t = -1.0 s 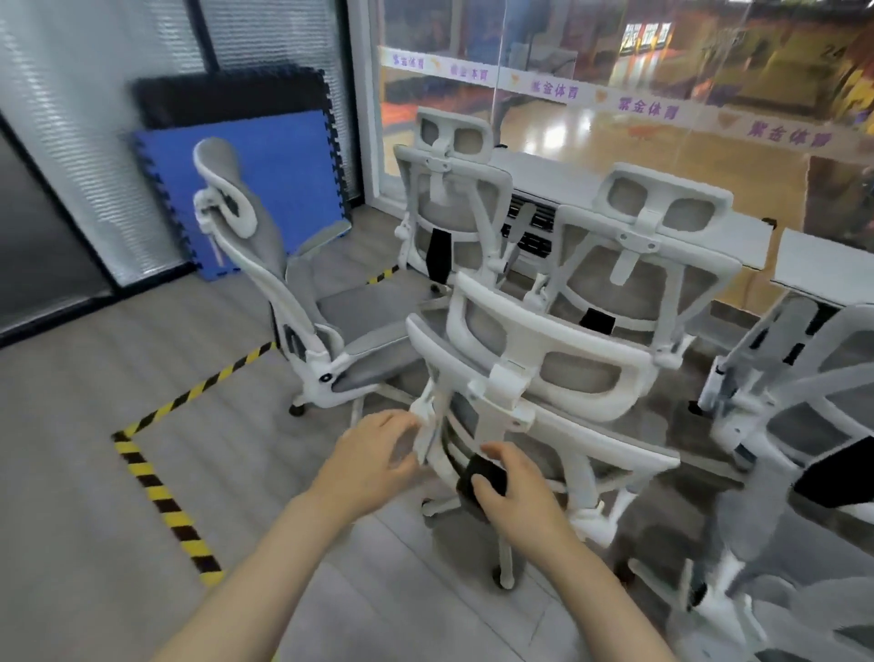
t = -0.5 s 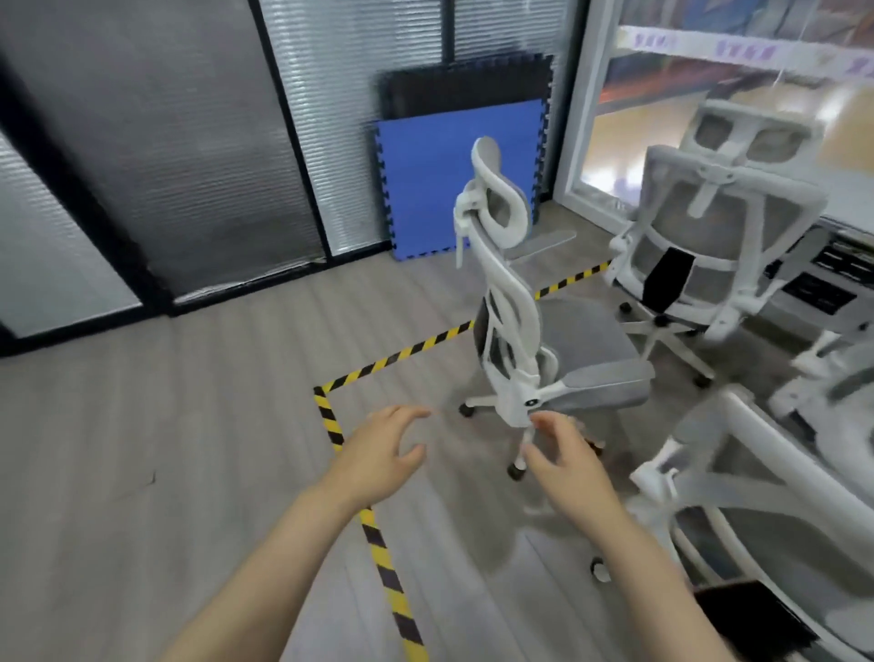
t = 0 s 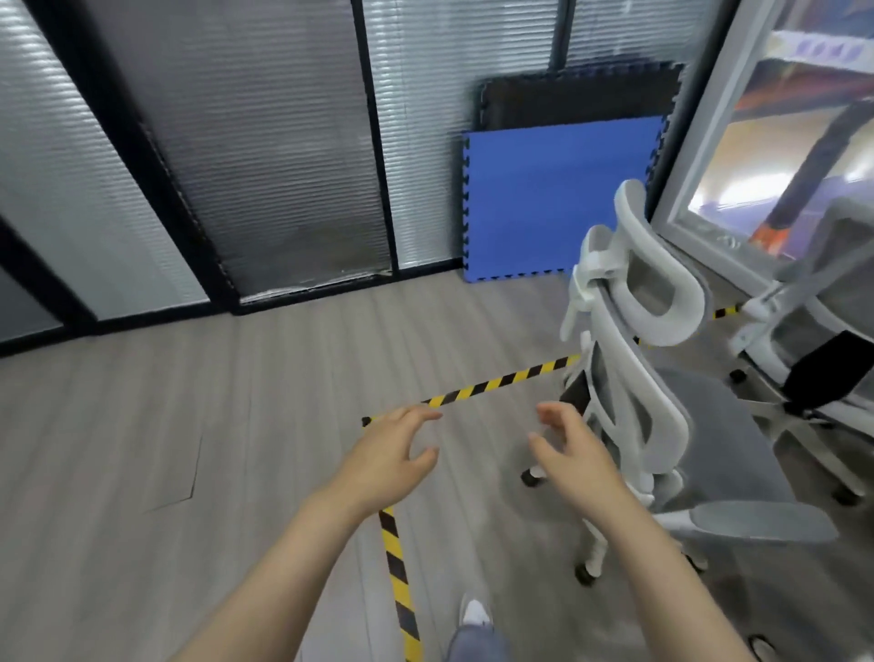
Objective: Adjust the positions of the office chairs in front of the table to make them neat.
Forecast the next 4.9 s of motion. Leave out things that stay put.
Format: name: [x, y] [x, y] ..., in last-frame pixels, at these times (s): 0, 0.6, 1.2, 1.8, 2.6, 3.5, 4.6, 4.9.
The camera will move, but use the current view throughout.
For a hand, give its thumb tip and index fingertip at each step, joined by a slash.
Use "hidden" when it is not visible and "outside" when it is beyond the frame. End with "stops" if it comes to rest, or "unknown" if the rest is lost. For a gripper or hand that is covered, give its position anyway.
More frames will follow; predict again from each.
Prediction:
white-framed gray mesh office chair: [819, 321] [819, 321] [819, 321] [819, 321] [819, 321] outside [856, 310] [860, 304]
left hand: [435, 444]/[441, 411] [429, 251]/[431, 238] [484, 173]/[490, 166] [594, 138]/[603, 134] [772, 157]/[790, 161] [865, 207]/outside [840, 214]/[865, 217] [842, 213]/[869, 217]
right hand: [527, 434]/[533, 408] [473, 247]/[476, 236] [524, 172]/[534, 169] [627, 145]/[637, 144] [782, 182]/[800, 187] outside outside outside

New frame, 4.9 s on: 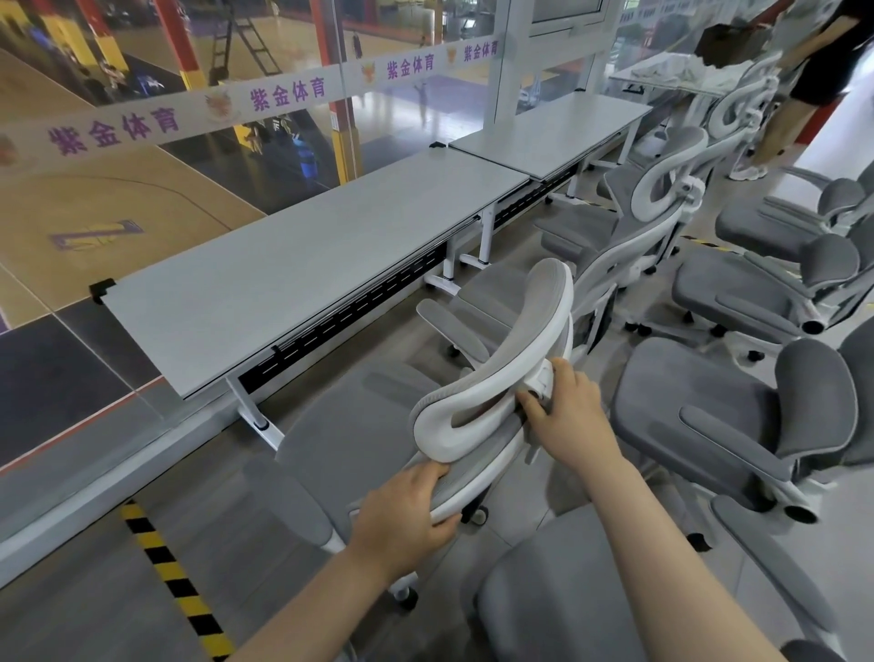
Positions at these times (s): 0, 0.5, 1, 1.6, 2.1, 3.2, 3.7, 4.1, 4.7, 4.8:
white-framed gray mesh office chair: [423, 448] [429, 426] [432, 411] [426, 409] [431, 437] [480, 483] stops
white-framed gray mesh office chair: [580, 607] [580, 607] [580, 607] [580, 607] [580, 607] outside outside outside outside outside
left hand: [462, 506]/[450, 463] [455, 485]/[448, 448] [476, 451]/[469, 418] [466, 459]/[459, 417] [440, 551]/[441, 488] outside outside outside outside outside
right hand: [523, 390]/[546, 363] [522, 379]/[546, 357] [531, 351]/[555, 326] [539, 358]/[551, 329] [571, 564]/[592, 505] outside outside outside outside outside

